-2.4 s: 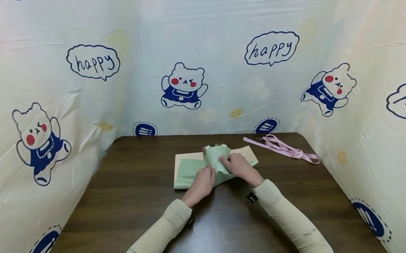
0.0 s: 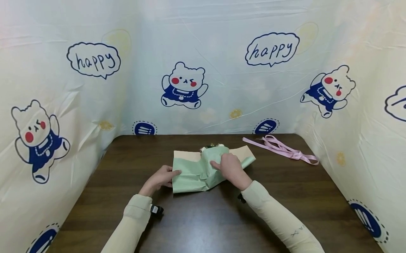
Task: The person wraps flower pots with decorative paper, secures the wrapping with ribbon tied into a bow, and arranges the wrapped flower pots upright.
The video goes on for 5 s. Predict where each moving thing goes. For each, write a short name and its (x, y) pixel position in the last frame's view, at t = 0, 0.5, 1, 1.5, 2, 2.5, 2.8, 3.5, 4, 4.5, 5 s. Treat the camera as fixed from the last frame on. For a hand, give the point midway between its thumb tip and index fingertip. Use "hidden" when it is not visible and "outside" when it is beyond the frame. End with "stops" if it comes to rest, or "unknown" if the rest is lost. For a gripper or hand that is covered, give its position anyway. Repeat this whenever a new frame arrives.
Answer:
left hand: (174, 174) (174, 172) (183, 166) (180, 178) (174, 170) (173, 172) (173, 169) (173, 168) (172, 171) (179, 169) (185, 168)

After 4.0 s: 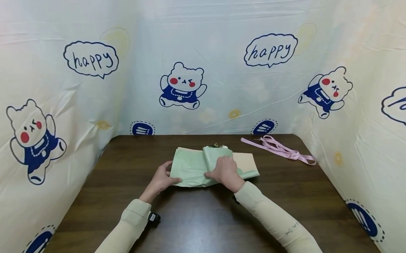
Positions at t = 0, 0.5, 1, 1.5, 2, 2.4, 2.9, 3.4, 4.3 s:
flower pot in green wrapping paper: (210, 166) (211, 166) (210, 166) (213, 165) (215, 165) (215, 163) stops
left hand: (171, 171) (177, 169) (184, 169) (187, 159) (193, 156) (198, 157) (203, 156) (205, 156) (210, 156)
right hand: (206, 173) (211, 167) (211, 165) (209, 166) (210, 164) (211, 166) (213, 167) (214, 170) (213, 173)

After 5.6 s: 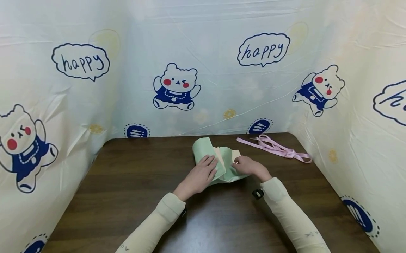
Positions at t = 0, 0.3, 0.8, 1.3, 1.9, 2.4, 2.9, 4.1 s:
left hand: (212, 166) (213, 166) (215, 169) (216, 169) (218, 170) stops
right hand: (228, 167) (229, 161) (227, 163) (229, 160) (236, 159) (237, 158) (234, 156) (236, 154)

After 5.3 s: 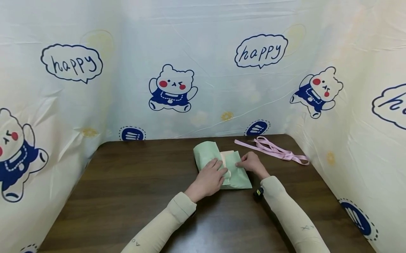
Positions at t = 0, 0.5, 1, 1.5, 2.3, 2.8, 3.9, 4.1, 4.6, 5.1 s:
flower pot in green wrapping paper: (221, 167) (221, 166) (222, 166) (223, 167) (222, 167) (222, 167) (218, 166) (217, 166) (212, 166) (210, 166)
left hand: (220, 174) (221, 173) (219, 171) (218, 173) (216, 175) (216, 175) (214, 177) (214, 176) (210, 176) (206, 174)
right hand: (234, 166) (233, 167) (235, 167) (235, 165) (234, 166) (231, 167) (224, 158) (222, 158) (216, 158) (212, 159)

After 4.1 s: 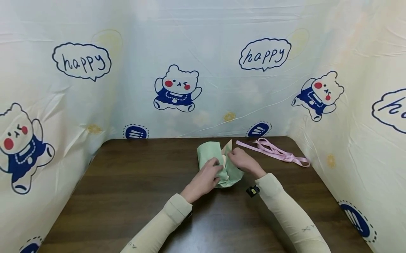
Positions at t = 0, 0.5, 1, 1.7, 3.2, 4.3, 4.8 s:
flower pot in green wrapping paper: (219, 165) (215, 165) (213, 165) (208, 167) (205, 167) stops
left hand: (216, 175) (213, 175) (209, 173) (202, 175) (189, 174) (194, 173) (197, 175)
right hand: (225, 157) (219, 157) (215, 158) (210, 160) (197, 169) (193, 173) (198, 173)

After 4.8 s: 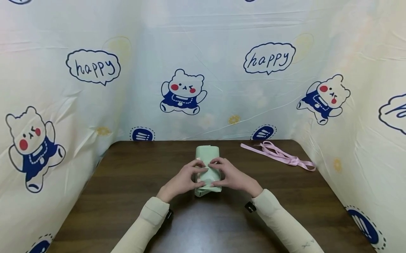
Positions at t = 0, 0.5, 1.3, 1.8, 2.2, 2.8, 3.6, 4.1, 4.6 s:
right hand: (203, 175) (209, 189) (212, 192) (207, 178) (204, 175) (205, 174) (207, 172) (243, 156) (250, 154)

